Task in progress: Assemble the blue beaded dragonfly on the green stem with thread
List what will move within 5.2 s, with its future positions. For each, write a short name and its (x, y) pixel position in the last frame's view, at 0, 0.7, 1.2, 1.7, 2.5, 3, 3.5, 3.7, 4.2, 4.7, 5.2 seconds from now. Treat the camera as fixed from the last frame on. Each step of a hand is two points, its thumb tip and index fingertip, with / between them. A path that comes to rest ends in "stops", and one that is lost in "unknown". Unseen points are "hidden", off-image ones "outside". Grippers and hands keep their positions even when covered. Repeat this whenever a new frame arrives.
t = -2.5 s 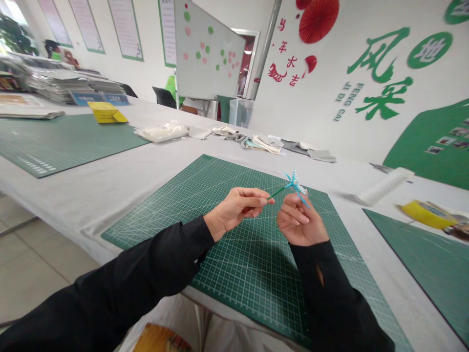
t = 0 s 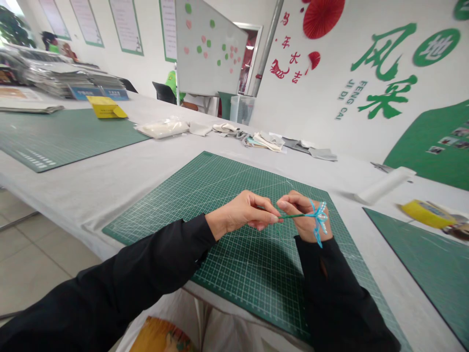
blue beaded dragonfly on green stem: (311, 215) (309, 206) (308, 209) (295, 191) (285, 181) (283, 180) (286, 182) (286, 180) (286, 179) (287, 175) (291, 181)
left hand: (281, 222)/(280, 221) (279, 215)/(278, 214) (278, 216)/(277, 215) (274, 201)/(271, 202) (269, 193)/(267, 194) (268, 192)/(268, 193) (270, 194)/(271, 195) (273, 193)/(273, 194) (274, 194)/(272, 194) (275, 193)/(273, 193) (277, 196)/(274, 196)
right hand: (278, 202)/(278, 208) (284, 200)/(282, 204) (280, 201)/(280, 206) (278, 200)/(278, 204) (274, 196)/(273, 201) (275, 195)/(274, 200) (278, 197)/(277, 202) (278, 198)/(278, 203) (280, 196)/(280, 201) stops

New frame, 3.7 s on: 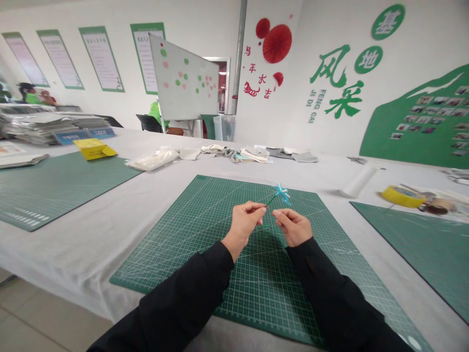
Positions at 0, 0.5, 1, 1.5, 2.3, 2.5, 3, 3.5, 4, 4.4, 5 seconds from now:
blue beaded dragonfly on green stem: (277, 195) (277, 194) (277, 191) (281, 195) (280, 193) (292, 202) (298, 208) (282, 197) (277, 190) (272, 190) (272, 189)
left hand: (268, 208)/(268, 209) (269, 209)/(268, 209) (270, 208)/(268, 208) (272, 211)/(270, 211) (269, 210)/(269, 212) (276, 219)/(274, 222) (279, 222)/(278, 223) (271, 212)/(267, 214) (266, 209)/(264, 210) (261, 206)/(266, 210) (264, 208)/(267, 213)

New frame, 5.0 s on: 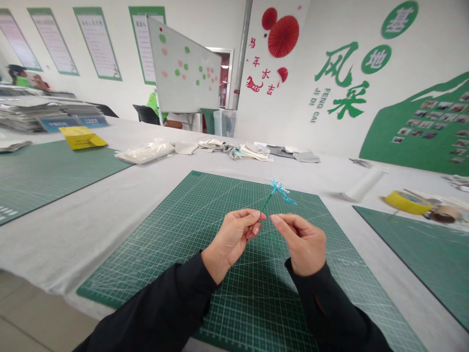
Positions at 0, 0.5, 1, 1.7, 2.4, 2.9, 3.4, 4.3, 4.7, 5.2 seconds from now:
blue beaded dragonfly on green stem: (273, 192) (273, 192) (270, 191) (273, 192) (270, 192) (267, 194) (266, 194) (253, 186) (242, 184) (249, 184)
left hand: (263, 213)/(266, 219) (264, 213)/(265, 219) (265, 215)/(263, 220) (267, 215)/(264, 217) (264, 215)/(263, 210) (264, 215)/(264, 213) (261, 213)/(259, 212) (251, 206)/(249, 204) (243, 202)/(241, 202) (248, 204)/(246, 201)
right hand: (273, 218)/(272, 220) (274, 219)/(273, 222) (274, 219)/(272, 223) (273, 220)/(272, 223) (272, 220)/(270, 223) (270, 224)/(265, 224) (281, 217)/(275, 210) (336, 209)/(337, 210) (353, 206)/(366, 194) (350, 203)/(352, 197)

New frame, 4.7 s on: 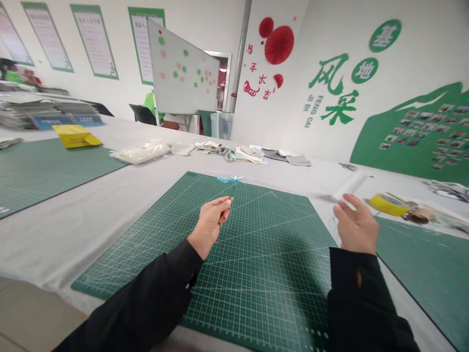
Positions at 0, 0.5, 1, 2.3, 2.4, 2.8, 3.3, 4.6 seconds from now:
blue beaded dragonfly on green stem: (234, 185) (240, 185) (259, 196) (262, 196) (263, 197) (259, 198) (259, 206) (280, 232)
left hand: (234, 202)/(233, 201) (239, 203)/(237, 201) (252, 213)/(251, 213) (256, 215)/(255, 214) (255, 216)/(255, 214) (251, 214)/(251, 212) (248, 220)/(249, 219) (261, 244)/(263, 241)
right hand: (334, 206)/(345, 195) (331, 204)/(334, 198) (254, 224)/(251, 221) (261, 222)/(256, 219) (260, 223)/(255, 220) (262, 222)/(256, 222) (274, 219)/(272, 221) (283, 215)/(277, 201)

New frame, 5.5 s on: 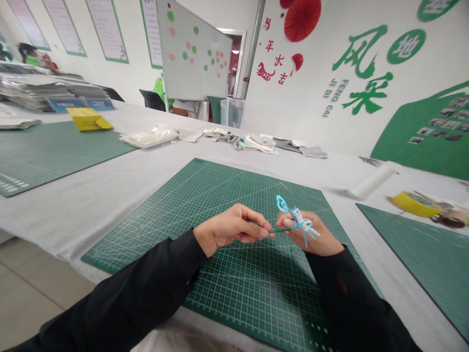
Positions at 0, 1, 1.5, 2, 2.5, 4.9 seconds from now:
blue beaded dragonfly on green stem: (293, 225) (302, 230) (303, 231) (306, 217) (301, 210) (258, 174)
left hand: (270, 237)/(271, 233) (274, 243)/(275, 238) (277, 242)/(275, 239) (278, 228)/(278, 230) (277, 222)/(277, 224) (252, 193)/(250, 192)
right hand: (283, 224)/(280, 227) (273, 216)/(272, 219) (275, 214)/(275, 214) (279, 209)/(280, 213) (283, 207)/(285, 211) unknown

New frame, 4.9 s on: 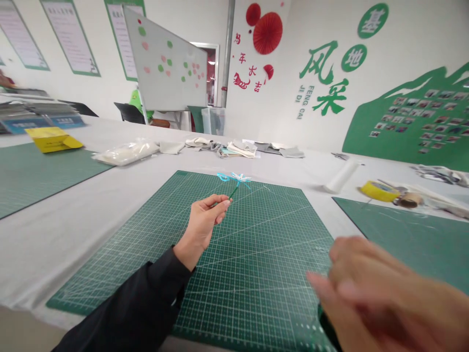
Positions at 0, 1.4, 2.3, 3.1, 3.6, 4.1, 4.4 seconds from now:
blue beaded dragonfly on green stem: (236, 184) (250, 190) (255, 193) (260, 197) (257, 195) (267, 205) (268, 206)
left hand: (232, 203)/(230, 202) (243, 210)/(241, 211) (244, 214)/(240, 217) (249, 218)/(248, 220) (249, 219)/(246, 222) (253, 229)/(250, 233) (254, 228)/(252, 231)

